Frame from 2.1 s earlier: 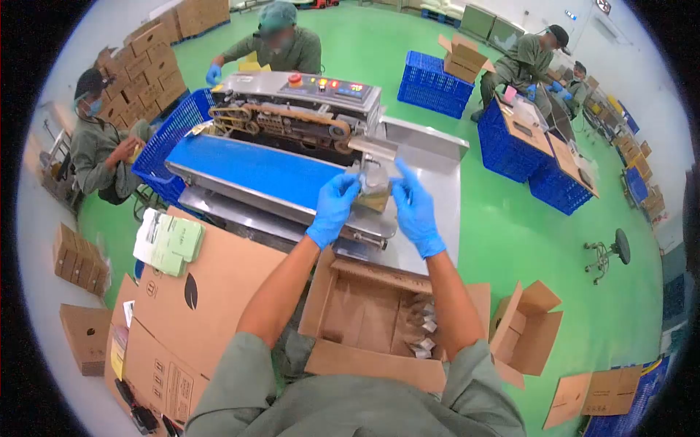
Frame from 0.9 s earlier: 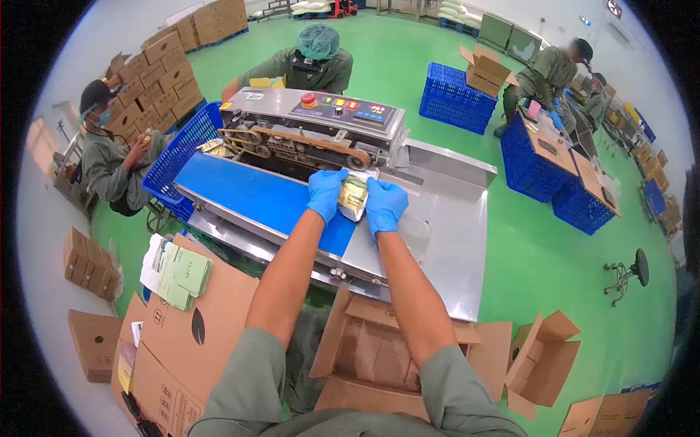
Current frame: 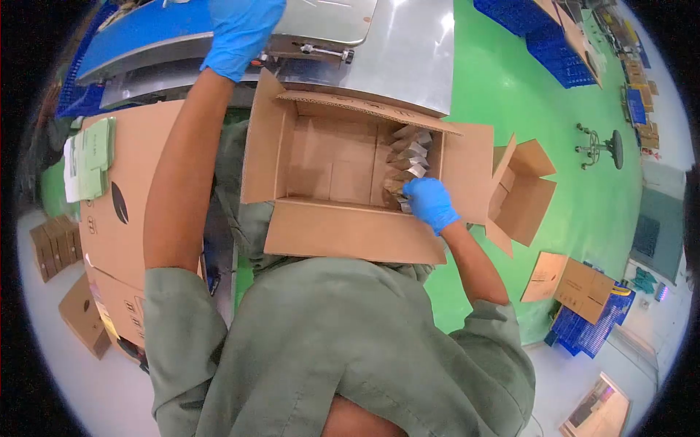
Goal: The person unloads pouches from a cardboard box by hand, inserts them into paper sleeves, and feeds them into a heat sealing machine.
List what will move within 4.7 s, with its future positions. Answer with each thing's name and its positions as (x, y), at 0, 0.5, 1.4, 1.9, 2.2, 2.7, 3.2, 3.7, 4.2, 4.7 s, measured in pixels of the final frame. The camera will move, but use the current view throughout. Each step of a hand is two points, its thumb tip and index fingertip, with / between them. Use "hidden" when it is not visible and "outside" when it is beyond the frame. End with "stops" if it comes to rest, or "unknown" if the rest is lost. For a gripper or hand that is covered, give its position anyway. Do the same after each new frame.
silver pouch with yellow label: (400, 200) (395, 184) (384, 72) outside outside outside outside outside outside outside
silver pouch with yellow label: hidden hidden hidden hidden hidden hidden hidden hidden (412, 161) (300, 66)
left hand: outside outside (385, 91)/(391, 45) outside outside outside outside outside outside (391, 134)/(394, 102)
right hand: (413, 195)/(412, 196) (407, 191)/(405, 191) (434, 59)/(419, 54) outside outside outside outside (362, 35)/(365, 36) (414, 183)/(417, 184) (408, 89)/(421, 115)

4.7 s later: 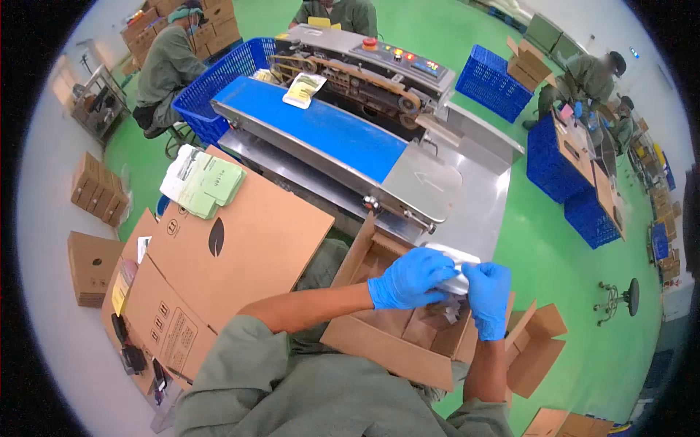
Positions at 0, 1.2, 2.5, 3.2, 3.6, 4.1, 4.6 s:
silver pouch with yellow label: (451, 269) (424, 141) (277, 63) stops
silver pouch with yellow label: hidden hidden (448, 302) (426, 297) (473, 205) (442, 147) (426, 132)
left hand: (448, 291)/(456, 272) (416, 126)/(414, 129) (417, 143)/(411, 141) (441, 212)/(438, 203) (441, 186)/(443, 185) (425, 136)/(424, 137) (412, 122)/(409, 125)
right hand: (465, 266)/(467, 282) (440, 142)/(436, 146) (451, 320)/(452, 322) (432, 308)/(428, 305) (479, 199)/(475, 183) (447, 153)/(446, 154) (437, 136)/(433, 142)

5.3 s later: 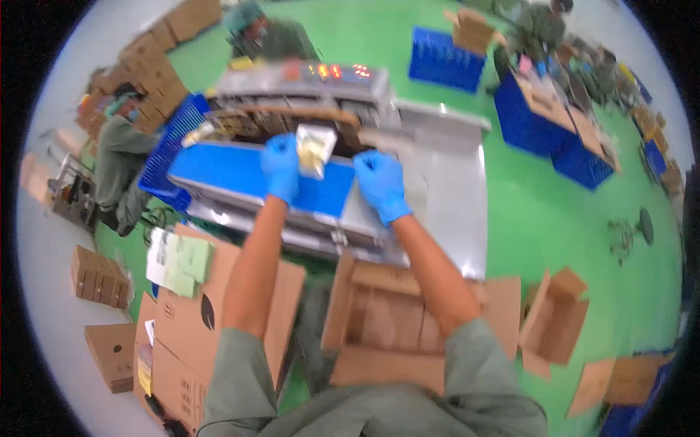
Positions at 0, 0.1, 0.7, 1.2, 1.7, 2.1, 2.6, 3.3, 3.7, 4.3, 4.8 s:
silver pouch with yellow label: (314, 151) (310, 154) (181, 138) (181, 138) (181, 138) (181, 138) (181, 138) (181, 138) hidden hidden hidden
silver pouch with yellow label: hidden hidden (444, 319) (378, 348) (381, 230) (380, 204) (367, 161) (321, 153) (307, 166) (188, 139) (188, 139)
silver pouch with yellow label: hidden hidden hidden hidden hidden hidden hidden hidden hidden (449, 309) (405, 312)
left hand: (292, 137)/(291, 140) (298, 144)/(297, 148) (365, 183)/(359, 179) (397, 243)/(398, 236) (379, 184)/(380, 177) (377, 179)/(379, 177) (363, 144)/(360, 148) (304, 131)/(304, 135) (326, 164)/(321, 163) (362, 198)/(358, 195) (396, 252)/(403, 237)
right hand: (357, 159)/(359, 163) (386, 205)/(388, 211) (449, 310)/(451, 310) (417, 322)/(411, 313) (423, 187)/(410, 172) (404, 189)/(406, 185) (389, 150)/(388, 158) (350, 143)/(353, 150) (398, 346)/(401, 344) (442, 307)/(445, 308) (437, 276)/(434, 266)

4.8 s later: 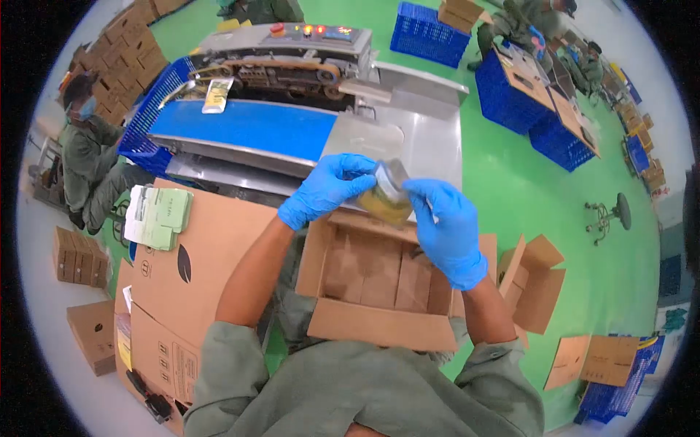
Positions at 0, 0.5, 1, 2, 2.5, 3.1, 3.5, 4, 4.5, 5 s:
silver pouch with yellow label: (385, 193) (359, 119) (356, 105) (302, 95) (181, 79) stops
silver pouch with yellow label: hidden hidden hidden hidden (429, 258) (424, 256) (373, 230) (367, 127) (362, 109) (341, 96)
left hand: (373, 181)/(380, 169) (348, 131)/(348, 124) (348, 99)/(348, 102) (286, 87)/(284, 89) (333, 116)/(328, 113) (331, 136)/(326, 135) (371, 177)/(376, 171) (354, 134)/(355, 121) (351, 104)/(352, 105) (334, 91)/(332, 97)
right hand: (414, 200)/(410, 187) (378, 138)/(382, 122) (379, 107)/(377, 113) (334, 94)/(335, 98) (413, 272)/(418, 279) (423, 259)/(427, 258) (408, 237)/(404, 227) (392, 131)/(391, 120) (381, 116)/(380, 118) (360, 97)/(360, 106)

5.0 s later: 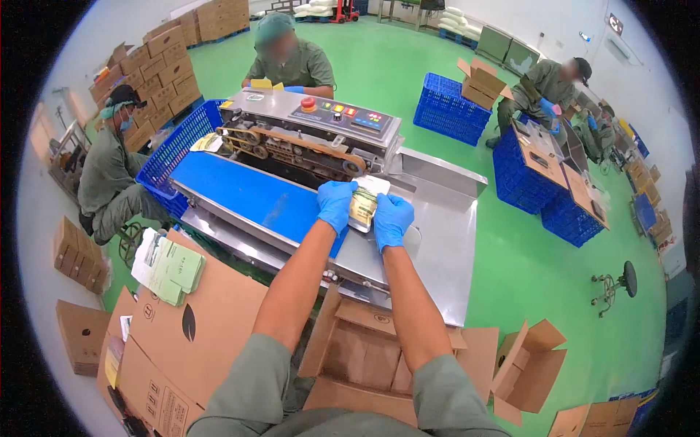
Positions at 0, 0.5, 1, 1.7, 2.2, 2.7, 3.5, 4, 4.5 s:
silver pouch with yellow label: (365, 202) (329, 191) (204, 160) (204, 160) (204, 160) (204, 160) (204, 160) hidden hidden
silver pouch with yellow label: hidden hidden (425, 353) (370, 357) (377, 241) (373, 237) (371, 205) (337, 194) (307, 196)
left hand: (357, 183)/(355, 188) (311, 170)/(308, 170) (346, 220)/(341, 214) (367, 288)/(372, 281) (364, 224)/(370, 219) (357, 223)/(361, 217) (362, 184)/(362, 189) (326, 173)/(326, 179) (316, 239)/(310, 238)
right hand: (383, 194)/(381, 202) (352, 189)/(352, 197) (404, 368)/(408, 369) (384, 362)/(380, 353) (414, 235)/(400, 222) (387, 237)/(389, 233) (390, 194)/(387, 200) (359, 180)/(358, 188) (506, 308)/(512, 304)

